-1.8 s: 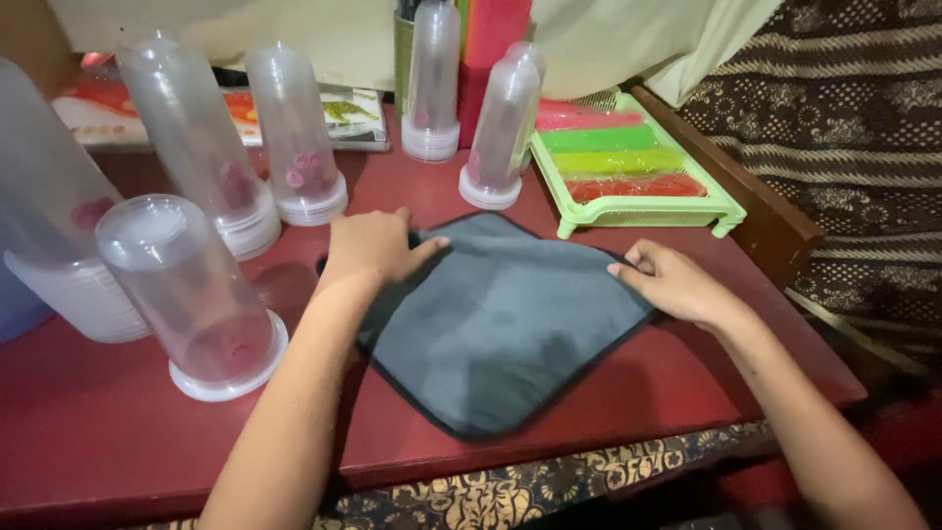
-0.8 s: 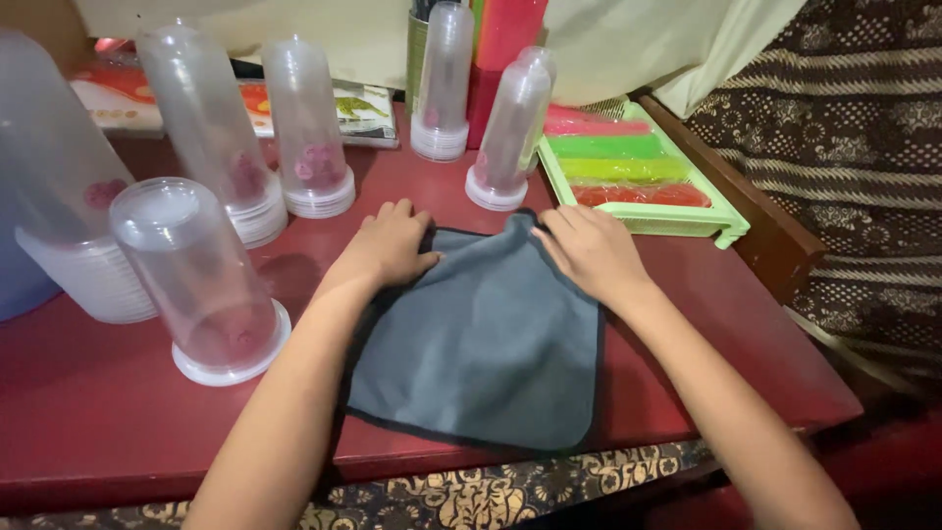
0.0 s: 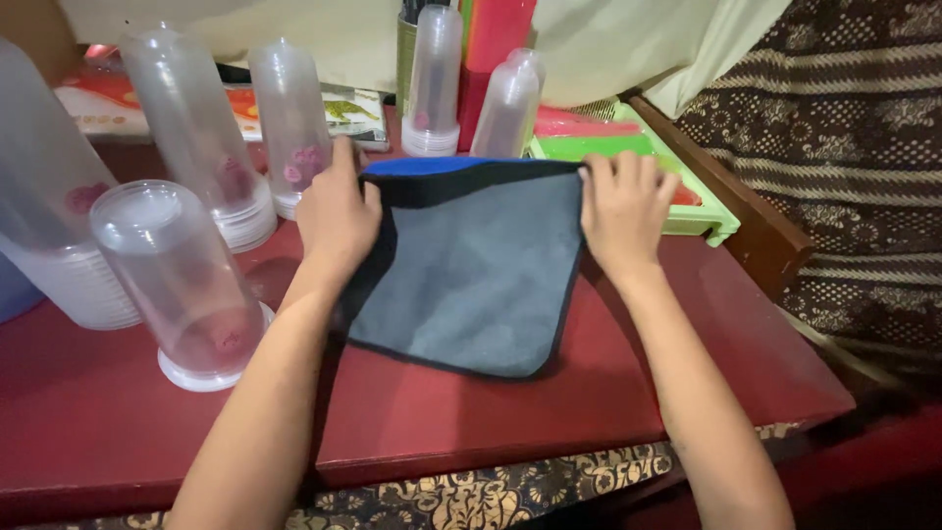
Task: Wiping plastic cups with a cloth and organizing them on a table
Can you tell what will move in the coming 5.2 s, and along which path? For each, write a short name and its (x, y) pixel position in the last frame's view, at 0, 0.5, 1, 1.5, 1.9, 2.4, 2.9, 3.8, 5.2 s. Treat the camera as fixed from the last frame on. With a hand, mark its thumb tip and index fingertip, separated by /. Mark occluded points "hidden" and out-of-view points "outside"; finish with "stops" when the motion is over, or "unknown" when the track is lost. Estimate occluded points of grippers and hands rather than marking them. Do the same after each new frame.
blue and grey cloth: (465, 265) (451, 267) (441, 285) (439, 287) (437, 288) (439, 295) (458, 305) (459, 303) (474, 250)
left hand: (367, 188)/(355, 159) (335, 161)/(344, 164) (359, 193)/(355, 186) (362, 239)/(335, 207) (354, 265)/(340, 216) (357, 264)/(333, 215) (407, 243)/(397, 208) (447, 272)/(442, 242) (440, 305)/(476, 225)
right hand: (583, 173)/(591, 164) (564, 191)/(581, 198) (563, 276)/(562, 261) (553, 320)/(547, 308) (594, 306)/(577, 294) (569, 329)/(552, 320) (564, 336)/(547, 331) (520, 280)/(518, 249) (529, 231)/(530, 222)

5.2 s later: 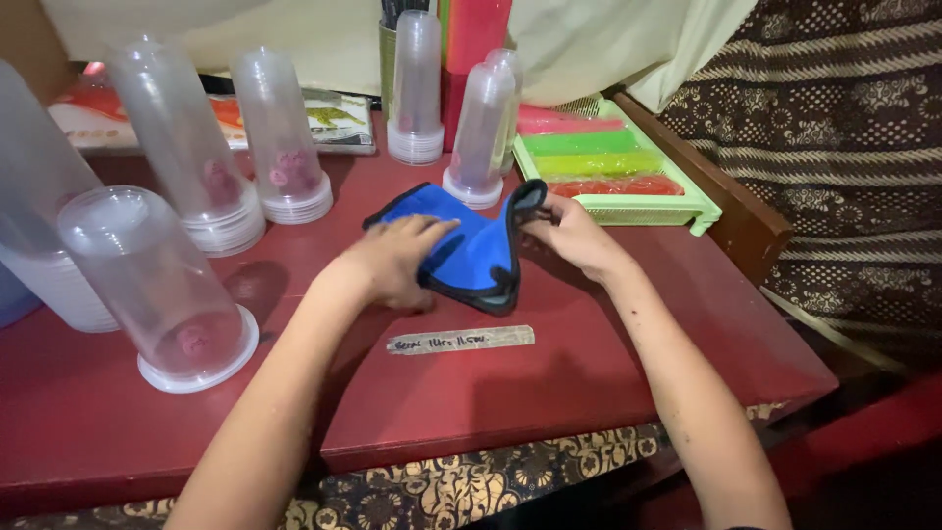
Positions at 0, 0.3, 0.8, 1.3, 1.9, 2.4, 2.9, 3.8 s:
blue and grey cloth: (459, 247) (462, 221) (485, 234) (491, 247) (481, 259) (479, 261) (487, 264) (469, 269)
left hand: (427, 302)/(461, 224) (492, 284)/(480, 245) (476, 270)/(456, 284) (470, 284)/(452, 267) (464, 303)/(443, 300) (453, 301)/(426, 305) (468, 246)/(473, 224) (470, 294)/(450, 235)
right hand: (513, 227)/(514, 219) (508, 202)/(524, 217) (516, 197)/(520, 202) (522, 211)/(524, 216) (509, 233)/(509, 222) (507, 237)/(509, 212) (501, 231)/(496, 211) (469, 271)/(473, 216)

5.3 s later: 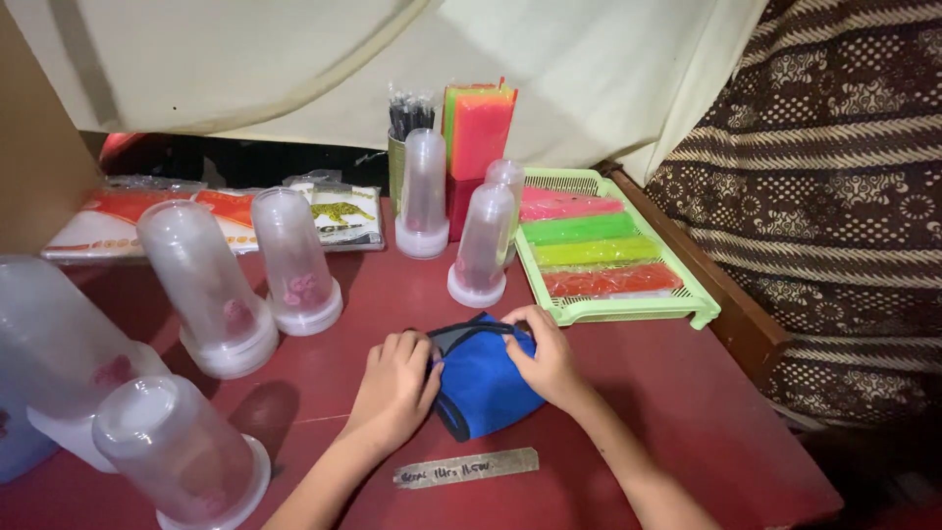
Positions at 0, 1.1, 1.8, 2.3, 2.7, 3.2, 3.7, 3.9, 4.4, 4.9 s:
blue and grey cloth: (483, 378) (473, 374) (453, 383) (470, 390) (454, 387) (465, 386) (470, 382) (468, 383) (465, 389) (474, 401)
left hand: (441, 366)/(433, 357) (424, 344)/(420, 341) (419, 352)/(416, 348) (422, 359)/(421, 355) (457, 403)/(429, 349) (464, 435)/(434, 352) (472, 400)/(452, 341) (470, 409)/(446, 347) (485, 448)/(441, 354) (461, 409)/(422, 394)
right hand: (510, 336)/(510, 329) (497, 325)/(498, 327) (454, 364)/(444, 342) (435, 422)/(425, 364) (452, 414)/(451, 336) (483, 361)/(487, 319) (460, 372)/(445, 339) (456, 387)/(442, 344) (447, 405)/(460, 328) (500, 256)/(520, 252)

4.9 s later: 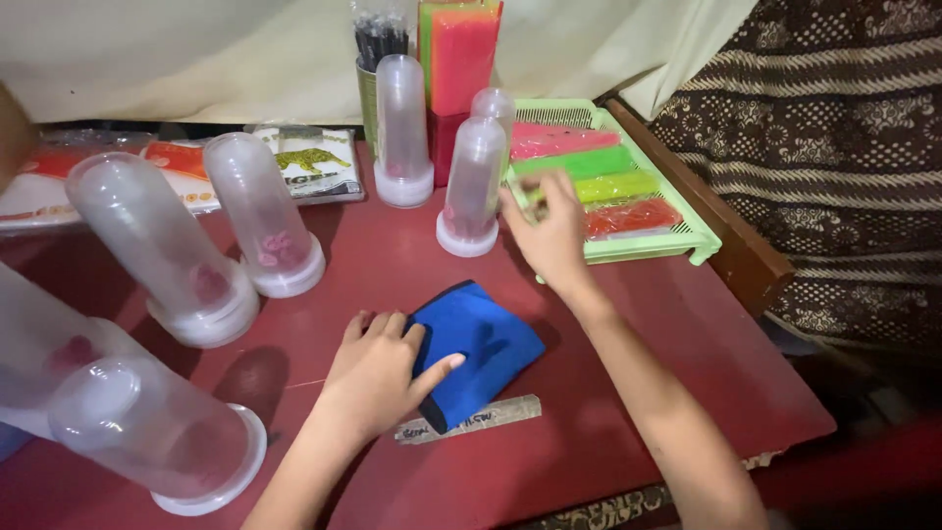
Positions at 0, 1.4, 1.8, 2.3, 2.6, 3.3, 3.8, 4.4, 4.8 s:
stack of clear plastic cups: (474, 188) (434, 196) (432, 206) (431, 207) (449, 202) (464, 205) (461, 217) (461, 216) (475, 202)
clear plastic cup with pink sticker: hidden (451, 180) (451, 183) (486, 146) (699, 71) (750, 88) (755, 95) (744, 103) (738, 110)
left hand: (459, 362)/(418, 347) (407, 219)/(378, 205) (390, 222)/(393, 224) (362, 216)/(430, 227) (396, 232)/(433, 235) (473, 260)/(422, 239) (471, 272)/(434, 243) (466, 268)/(423, 214) (465, 272)/(433, 212)
right hand: (494, 198)/(516, 193) (468, 145)/(523, 133) (463, 149)/(510, 140) (506, 117)/(559, 117) (750, 56)/(848, 67) (868, 79)/outside (899, 78)/(920, 15) (890, 98)/(855, 10) (882, 107)/(842, 14)

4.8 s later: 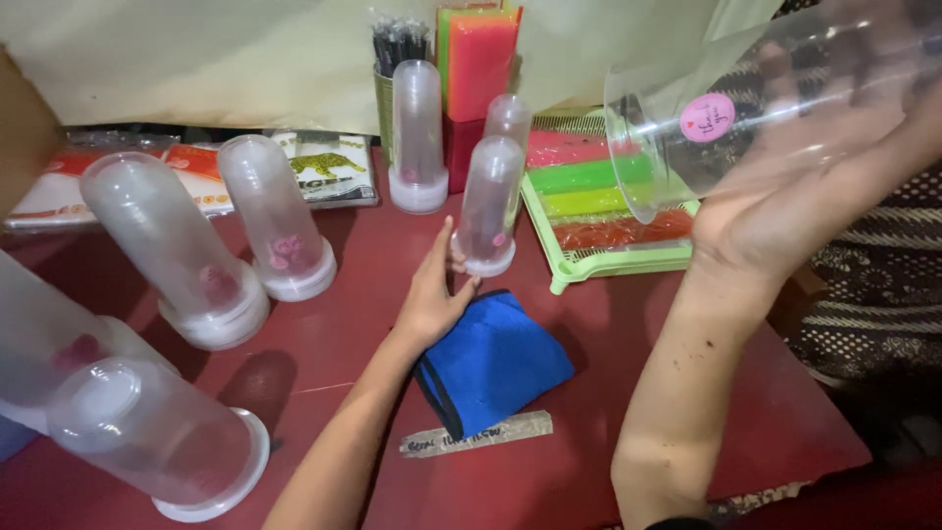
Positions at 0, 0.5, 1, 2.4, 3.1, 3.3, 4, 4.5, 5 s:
blue and grey cloth: (493, 362) (493, 362) (493, 362) (470, 362) (468, 324) (502, 314) (520, 280) (538, 291) (541, 285)
stack of clear plastic cups: (489, 208) (498, 188) stops
clear plastic cup with pink sticker: (774, 109) (612, 123) (471, 154) (396, 247) (392, 243) (393, 247) (438, 265) (486, 285) (506, 292)
left hand: (478, 279)/(447, 218) (488, 274)/(466, 227) (504, 285)/(465, 218) (350, 229)/(401, 227) (346, 222)/(404, 232) (348, 221)/(407, 235) (402, 222)/(470, 245) (451, 233)/(517, 260) (464, 235)/(522, 241)
right hand: outside/(895, 1) (637, 57)/(729, 13) (522, 155)/(562, 103) (439, 417)/(459, 338) (488, 329)/(488, 325) (534, 247)/(529, 268) (617, 243)/(551, 253) (559, 282)/(557, 275) (595, 303)/(600, 289)

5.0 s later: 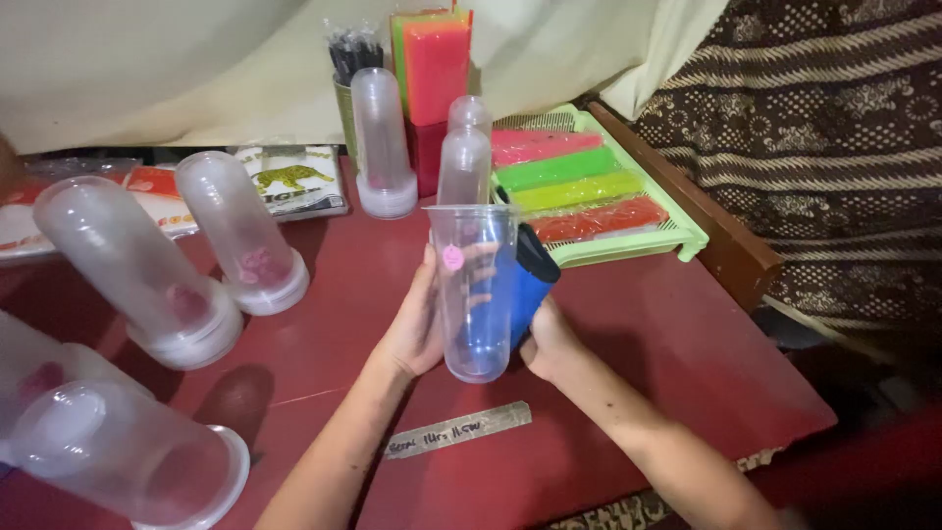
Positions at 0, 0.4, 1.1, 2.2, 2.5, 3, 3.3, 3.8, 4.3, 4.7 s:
blue and grey cloth: (518, 283) (537, 279) (499, 259) (501, 272) (495, 275) (494, 272) (507, 265) (555, 236) (514, 272) (517, 280)
clear plastic cup with pink sticker: (475, 293) (461, 273) (470, 291) (464, 290) (460, 287) (463, 283) (470, 275) (474, 275) (445, 281) (435, 285)
left hand: (428, 240)/(489, 241) (413, 232)/(477, 238) (467, 267)/(451, 260) (452, 254)/(448, 244) (473, 261)/(444, 241) (443, 260)/(442, 245) (483, 268)/(447, 240) (499, 306)/(458, 243) (493, 310)/(482, 262) (483, 295)/(494, 281)
right hand: (567, 296)/(571, 282) (523, 284)/(537, 259) (496, 274)/(525, 228) (494, 282)/(506, 237) (489, 286)/(502, 237) (488, 284)/(515, 232) (500, 273)/(527, 227) (579, 243)/(570, 215) (522, 302)/(521, 217) (531, 257)/(531, 212)

